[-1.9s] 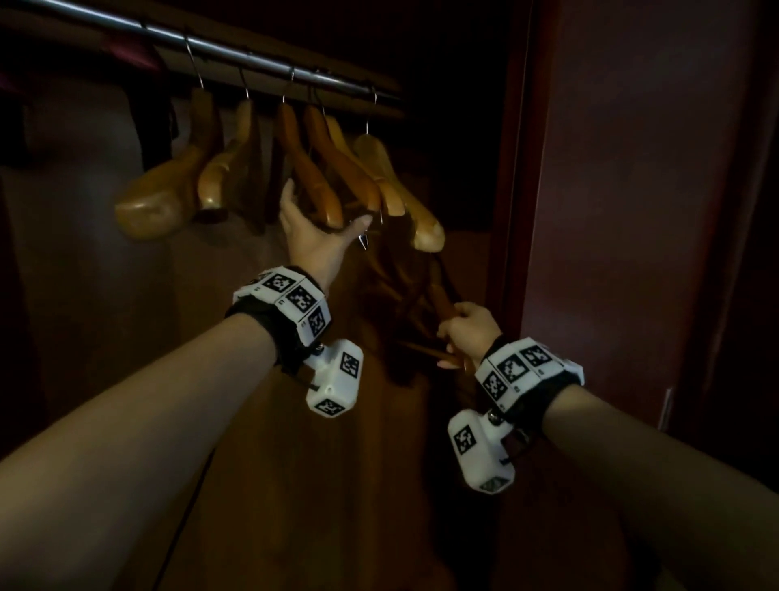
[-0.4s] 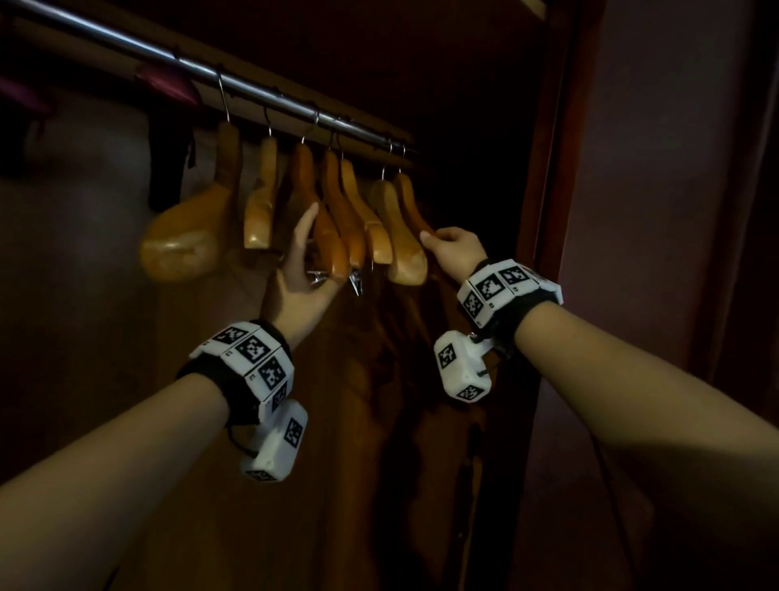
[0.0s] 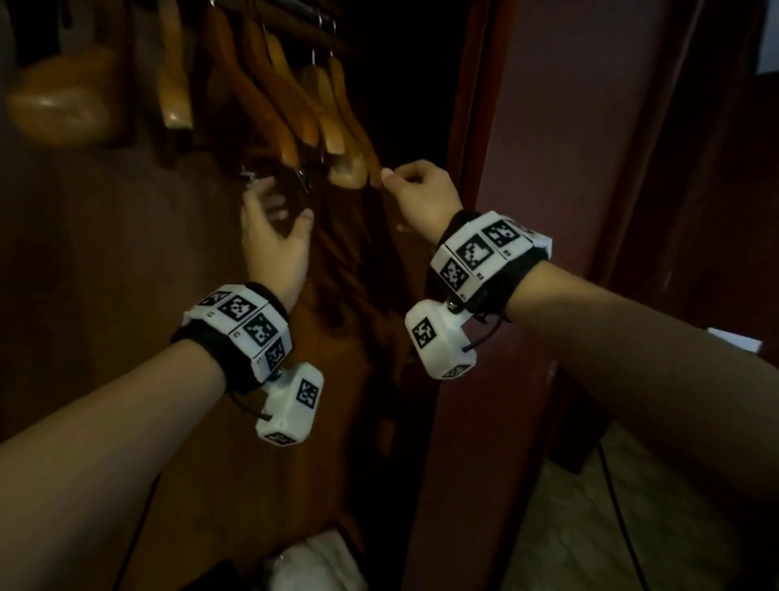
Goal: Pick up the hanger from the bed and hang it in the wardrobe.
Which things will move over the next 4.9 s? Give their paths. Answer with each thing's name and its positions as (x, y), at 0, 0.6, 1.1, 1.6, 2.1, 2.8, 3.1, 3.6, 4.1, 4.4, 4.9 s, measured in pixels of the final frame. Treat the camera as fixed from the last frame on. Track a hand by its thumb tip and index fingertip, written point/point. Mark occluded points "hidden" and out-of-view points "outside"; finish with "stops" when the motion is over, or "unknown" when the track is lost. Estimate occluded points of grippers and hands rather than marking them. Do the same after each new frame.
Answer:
left hand: (306, 212)/(278, 180) outside outside outside outside outside outside outside outside outside outside
right hand: (380, 164)/(387, 173) outside unknown

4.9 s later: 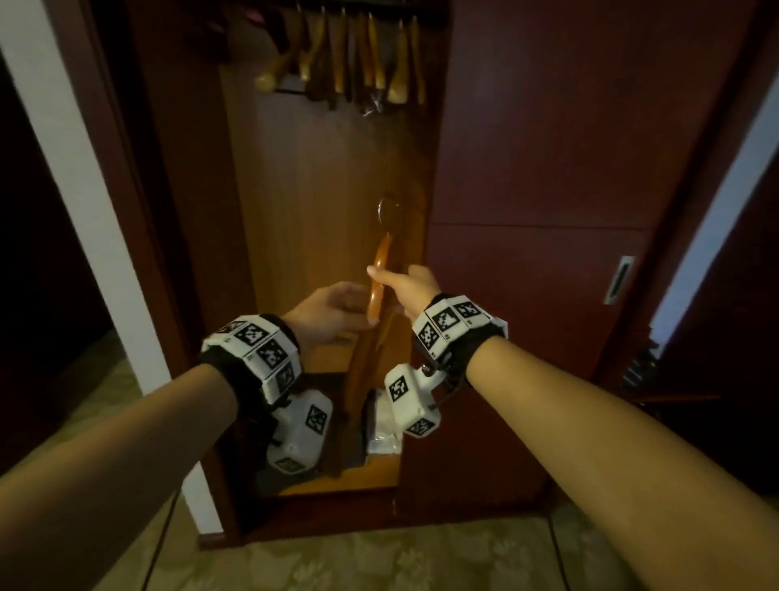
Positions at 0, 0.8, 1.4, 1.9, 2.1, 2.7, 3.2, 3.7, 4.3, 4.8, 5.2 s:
orange-brown wooden hanger: (379, 280) (338, 193) (311, 154) (321, 144) (320, 125) (331, 84) (344, 48) (356, 27) (347, 39) (332, 46) (332, 46)
wide-shouldered wooden suit hanger: (278, 67) (278, 67) (239, 66) (231, 67) (234, 71) (237, 69) (239, 72) (246, 70) (251, 75) (258, 74) (281, 66)
left hand: (380, 318)/(377, 295) (294, 134)/(286, 141) (276, 92)/(264, 59) (259, 86)/(251, 60) (255, 96)/(251, 67) (257, 98)/(252, 66) (257, 98)/(251, 65) (261, 99)/(254, 66) (258, 99)/(253, 67) (264, 102)/(259, 71) (298, 116)/(286, 90)
right hand: (358, 264)/(379, 273) (318, 162)/(317, 164) (285, 112)/(281, 116) (289, 114)/(287, 119) (287, 96)/(285, 102) (294, 57)/(288, 65) (297, 28)/(303, 37) (306, 14)/(307, 27) (302, 25)/(299, 33) (292, 45)/(293, 54) (323, 71)/(326, 79)

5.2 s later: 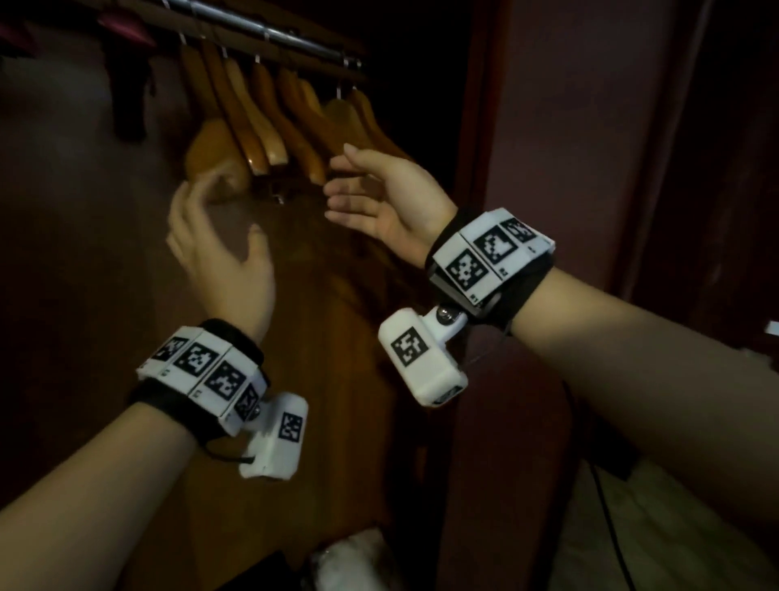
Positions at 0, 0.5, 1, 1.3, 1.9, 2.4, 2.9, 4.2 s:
left hand: (256, 233)/(219, 182) outside outside outside outside outside outside outside
right hand: (343, 155)/(333, 169) outside unknown

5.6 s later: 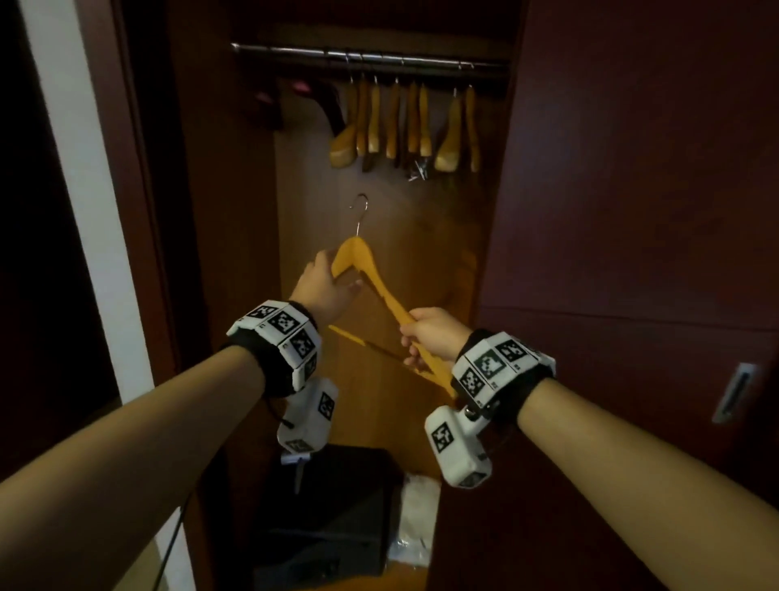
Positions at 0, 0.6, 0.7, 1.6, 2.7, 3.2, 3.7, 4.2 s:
light yellow wooden hanger: (383, 305) (280, 197) (272, 179) (275, 104) hidden hidden hidden hidden
left hand: (363, 277)/(331, 250) (252, 180)/(245, 178) (244, 165)/(238, 165) (238, 149)/(234, 144) (387, 223)/(392, 219) outside unknown
right hand: (406, 329)/(399, 336) (291, 211)/(287, 210) (283, 193)/(275, 191) (287, 122)/(289, 100) (376, 185)/(379, 194) unknown

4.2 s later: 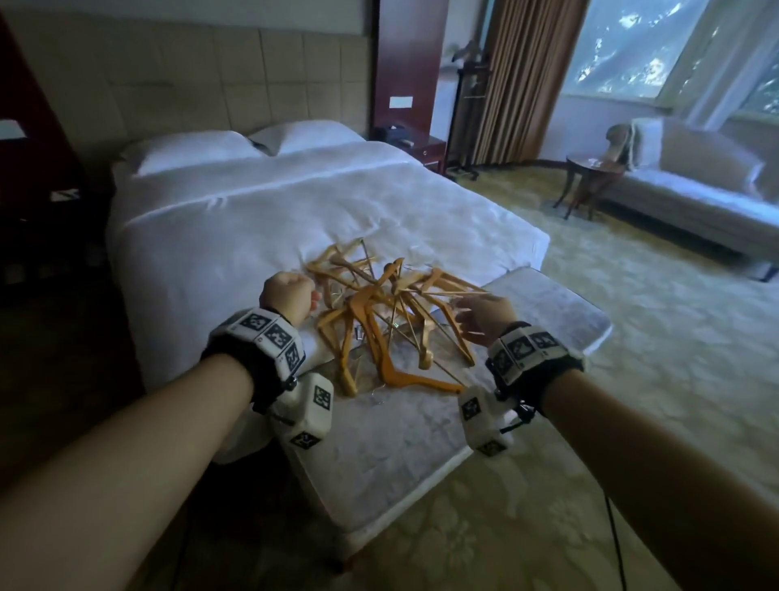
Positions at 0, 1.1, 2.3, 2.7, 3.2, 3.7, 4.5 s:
thick wooden hanger with bar: (424, 335) (425, 330) (417, 311) (420, 324) (424, 354) (416, 345) (420, 293)
left hand: (306, 282)/(316, 285) (363, 320)/(366, 320) (387, 301)/(391, 301) (381, 320)/(385, 318) (416, 361)/(423, 354) (410, 348)/(414, 346) (357, 314)/(351, 334)
right hand: (458, 300)/(451, 306) (416, 342)/(434, 349) (422, 299)/(418, 306) (433, 312)/(427, 319) (434, 341)/(424, 350) (421, 336)/(420, 343) (462, 267)/(454, 267)

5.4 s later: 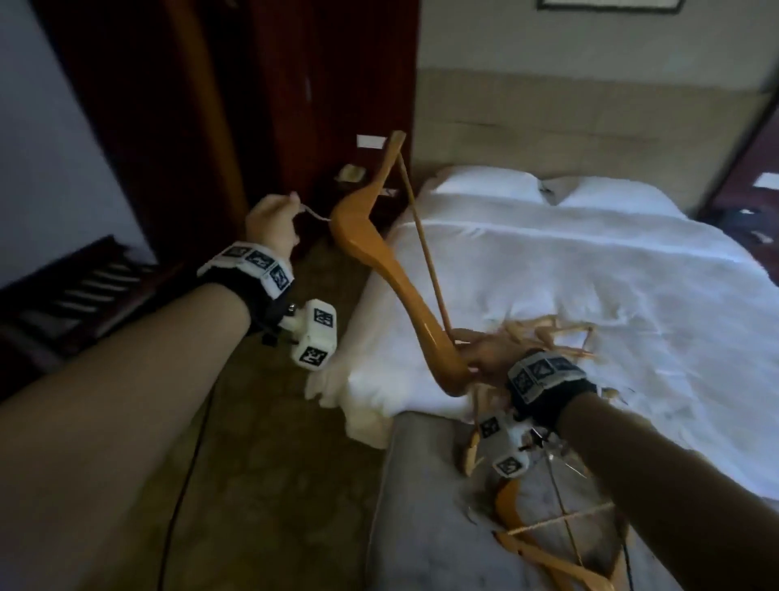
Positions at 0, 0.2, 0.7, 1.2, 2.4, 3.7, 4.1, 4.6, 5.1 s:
thick wooden hanger with bar: (392, 262) (263, 284) outside hidden hidden hidden hidden hidden hidden
left hand: (295, 195)/(303, 208) (138, 182)/(139, 206) unknown
right hand: (455, 363)/(437, 343) (331, 384)/(314, 362) outside unknown

